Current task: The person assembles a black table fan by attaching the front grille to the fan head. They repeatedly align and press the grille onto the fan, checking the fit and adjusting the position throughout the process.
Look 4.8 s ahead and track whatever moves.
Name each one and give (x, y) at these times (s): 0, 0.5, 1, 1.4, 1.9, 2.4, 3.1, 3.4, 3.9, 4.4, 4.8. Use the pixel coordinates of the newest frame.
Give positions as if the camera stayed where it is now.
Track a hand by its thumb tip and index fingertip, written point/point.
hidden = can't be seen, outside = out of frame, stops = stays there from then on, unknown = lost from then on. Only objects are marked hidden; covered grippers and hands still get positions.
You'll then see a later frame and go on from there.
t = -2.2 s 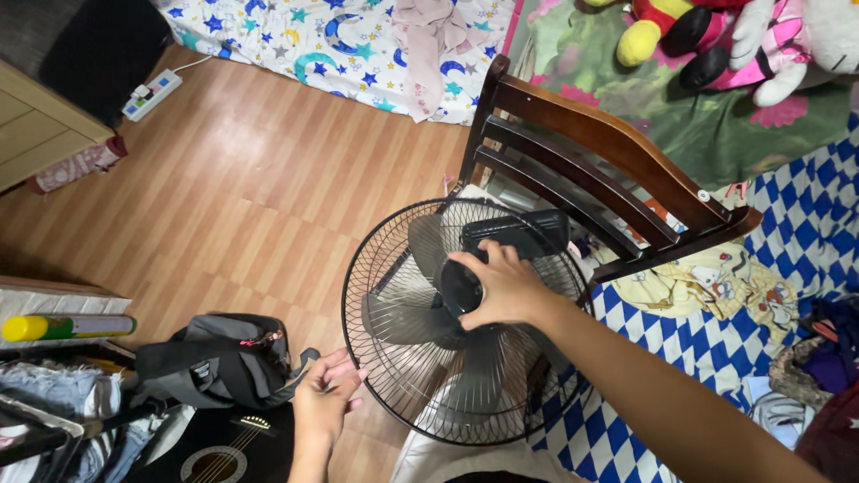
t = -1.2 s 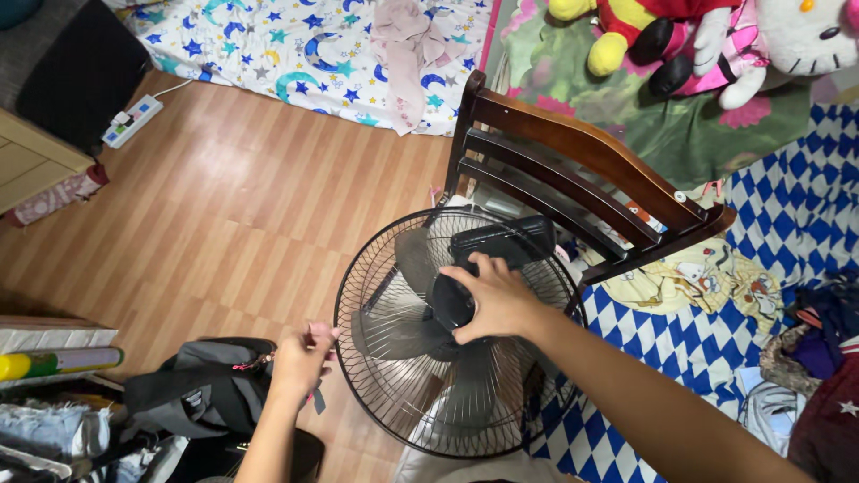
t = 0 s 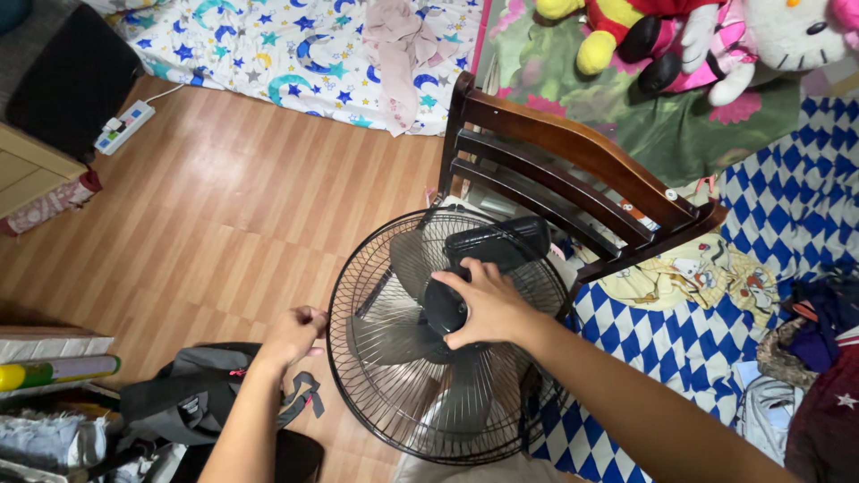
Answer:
black wire front fan grille: (450, 319) (447, 325) (444, 325) (444, 318) (442, 313) (442, 316) (446, 307) (454, 300) (450, 304) (450, 307) (451, 299)
left hand: (326, 316)/(330, 319) (335, 286)/(327, 288) (343, 269)/(336, 264) (350, 252)/(350, 252) (351, 253)/(356, 250) (353, 245)/(357, 246) (394, 231)/(369, 239) (397, 228)/(371, 235) (407, 232)/(374, 225) (407, 235)/(370, 226) (406, 237)/(376, 217)
right hand: (456, 348)/(437, 273) (456, 357)/(437, 280) (457, 366)/(435, 286) (451, 355)/(438, 278) (457, 350)/(439, 275) (441, 351)/(433, 276) (449, 336)/(426, 279) (488, 214)/(488, 204) (489, 225)/(486, 222) (492, 231)/(486, 231) (482, 255)/(481, 232)

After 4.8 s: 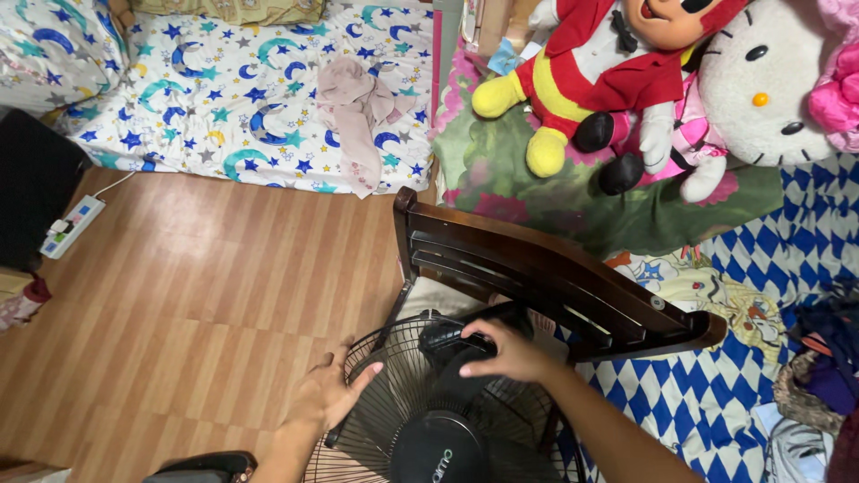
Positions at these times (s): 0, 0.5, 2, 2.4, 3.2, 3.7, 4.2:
left hand: (378, 365)/(344, 336) (374, 350)/(352, 334) (378, 339)/(379, 328) (379, 338)/(380, 326) (380, 337)/(380, 325) (386, 333)/(384, 320) (388, 323)/(385, 313)
right hand: (467, 374)/(464, 338) (462, 344)/(470, 335) (479, 329)/(471, 325) (498, 336)/(490, 331) (570, 416)/(563, 409) outside outside

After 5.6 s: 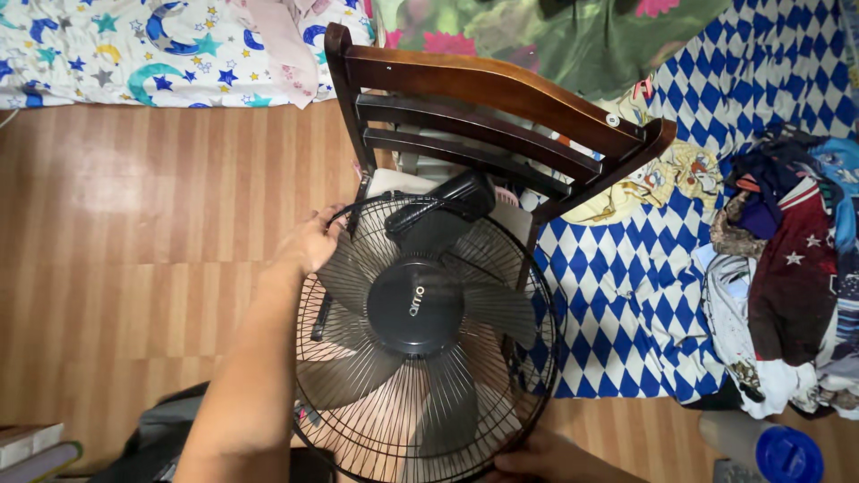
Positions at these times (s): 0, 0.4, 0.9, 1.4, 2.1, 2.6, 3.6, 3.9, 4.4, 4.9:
black wire front fan grille: (419, 322) (422, 322) (406, 329) (414, 331) (412, 338) (407, 332) (410, 336) stops
left hand: (341, 220)/(339, 205) (343, 217)/(337, 220) (316, 237)/(316, 238) (320, 338)/(273, 312) (337, 440)/(307, 428) (330, 446)/(329, 441) (330, 445)/(323, 441) (339, 467)/(333, 449) outside/(321, 456) outside/(319, 456)
right hand: (504, 457)/(495, 457) (501, 458)/(492, 454) (494, 467)/(490, 467) outside/(578, 477) (437, 376)/(377, 288) (434, 358)/(360, 296) (430, 359)/(364, 296) (433, 360)/(367, 297) (435, 358)/(373, 295) (435, 361)/(379, 294)

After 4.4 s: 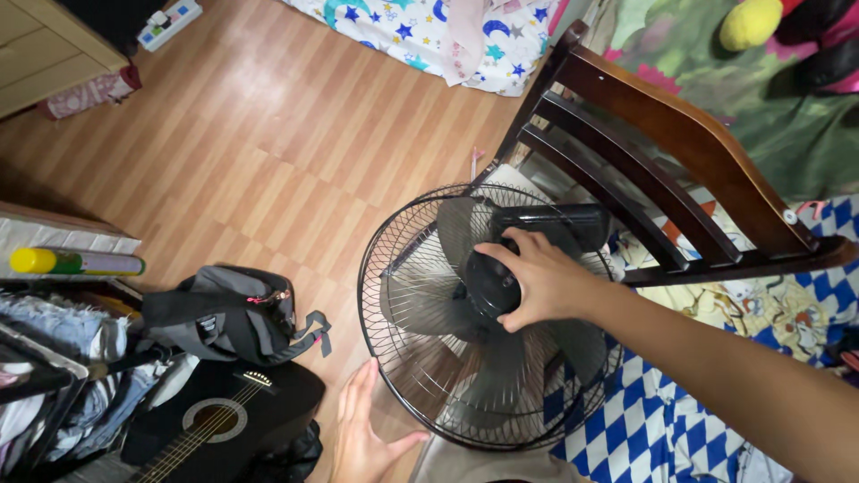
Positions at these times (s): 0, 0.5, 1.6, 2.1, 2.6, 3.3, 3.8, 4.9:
black wire front fan grille: (490, 302) (492, 301) (484, 290) (478, 288) (468, 291) (482, 281) (481, 284) (477, 292)
left hand: (424, 440)/(370, 360) (435, 433)/(370, 358) (389, 386)/(365, 361) (442, 170)/(435, 164) (404, 217)/(407, 225) (435, 188)/(431, 189) (433, 186)/(434, 194) (443, 183)/(450, 198)
right hand: (509, 326)/(480, 247) (509, 329)/(486, 247) (503, 330)/(485, 244) (495, 349)/(473, 254) (490, 302)/(462, 263) (505, 295)/(513, 236) (504, 226)/(526, 199) (524, 206)/(515, 209)

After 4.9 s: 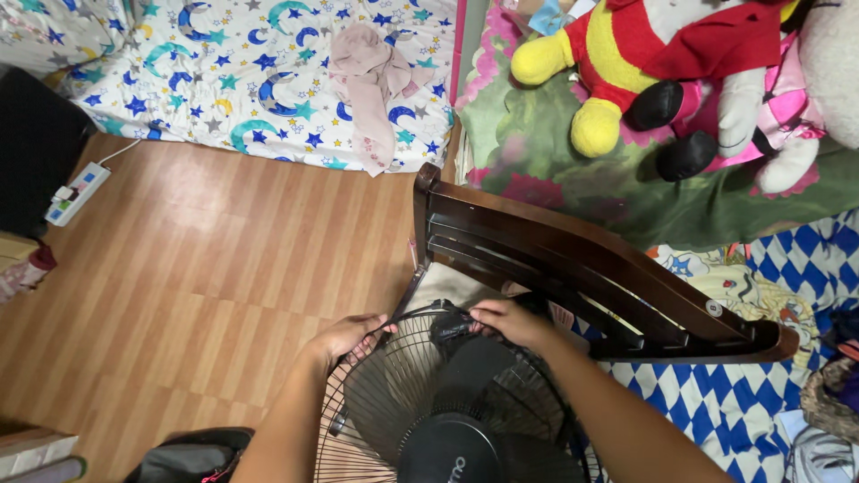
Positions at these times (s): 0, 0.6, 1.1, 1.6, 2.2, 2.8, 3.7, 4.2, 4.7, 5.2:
black wire front fan grille: (450, 432) (450, 436) (447, 435) (447, 435) (446, 437) (446, 438) (441, 444) (439, 432) (435, 422) (432, 422)
left hand: (383, 317)/(395, 331) (391, 326)/(389, 321) (419, 354)/(394, 344) (415, 344)/(393, 335) (410, 338)/(396, 310) (382, 324)/(381, 328) (297, 401)/(301, 392) (285, 469)/(287, 457) outside outside
right hand: (477, 314)/(469, 317) (475, 317)/(475, 320) (479, 317)/(473, 318) (487, 311)/(477, 312) (484, 316)/(474, 320) (485, 320)/(473, 318) (573, 392)/(566, 387) (604, 466)/(593, 451) outside outside

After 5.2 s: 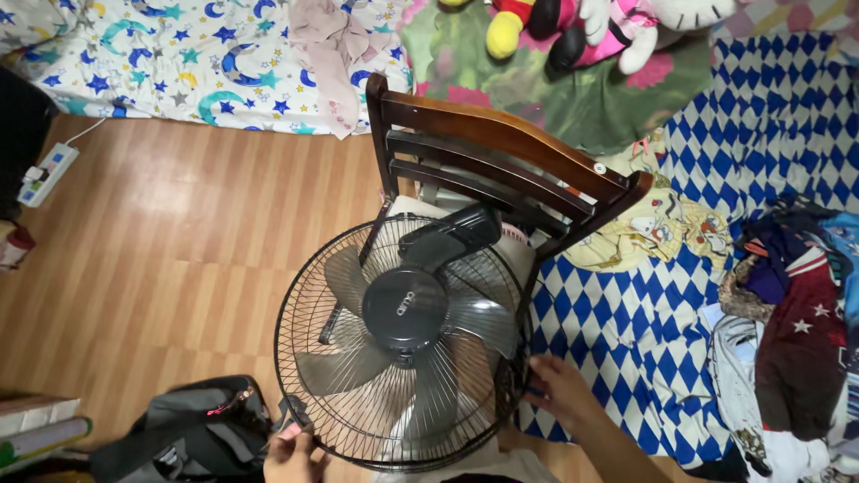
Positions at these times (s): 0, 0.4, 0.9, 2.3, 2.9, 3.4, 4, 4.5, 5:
black wire front fan grille: (404, 325) (403, 322) (402, 317) (383, 289) (376, 259) (395, 308) (411, 321) (409, 315) (406, 302)
left hand: (307, 431)/(302, 427) (303, 429)/(299, 424) (301, 424)/(304, 417) (291, 395)/(334, 400) (295, 385)/(303, 390) (289, 395)/(298, 389) (289, 374)/(301, 380) (293, 374)/(306, 377) (296, 371)/(308, 375)
right hand: (534, 361)/(527, 363) (524, 391)/(512, 381) (501, 414)/(499, 409) (447, 317)/(418, 281) (392, 322)/(371, 289) (478, 410)/(465, 381) (503, 455)/(476, 430) (508, 433)/(492, 399) (436, 270)/(444, 234)

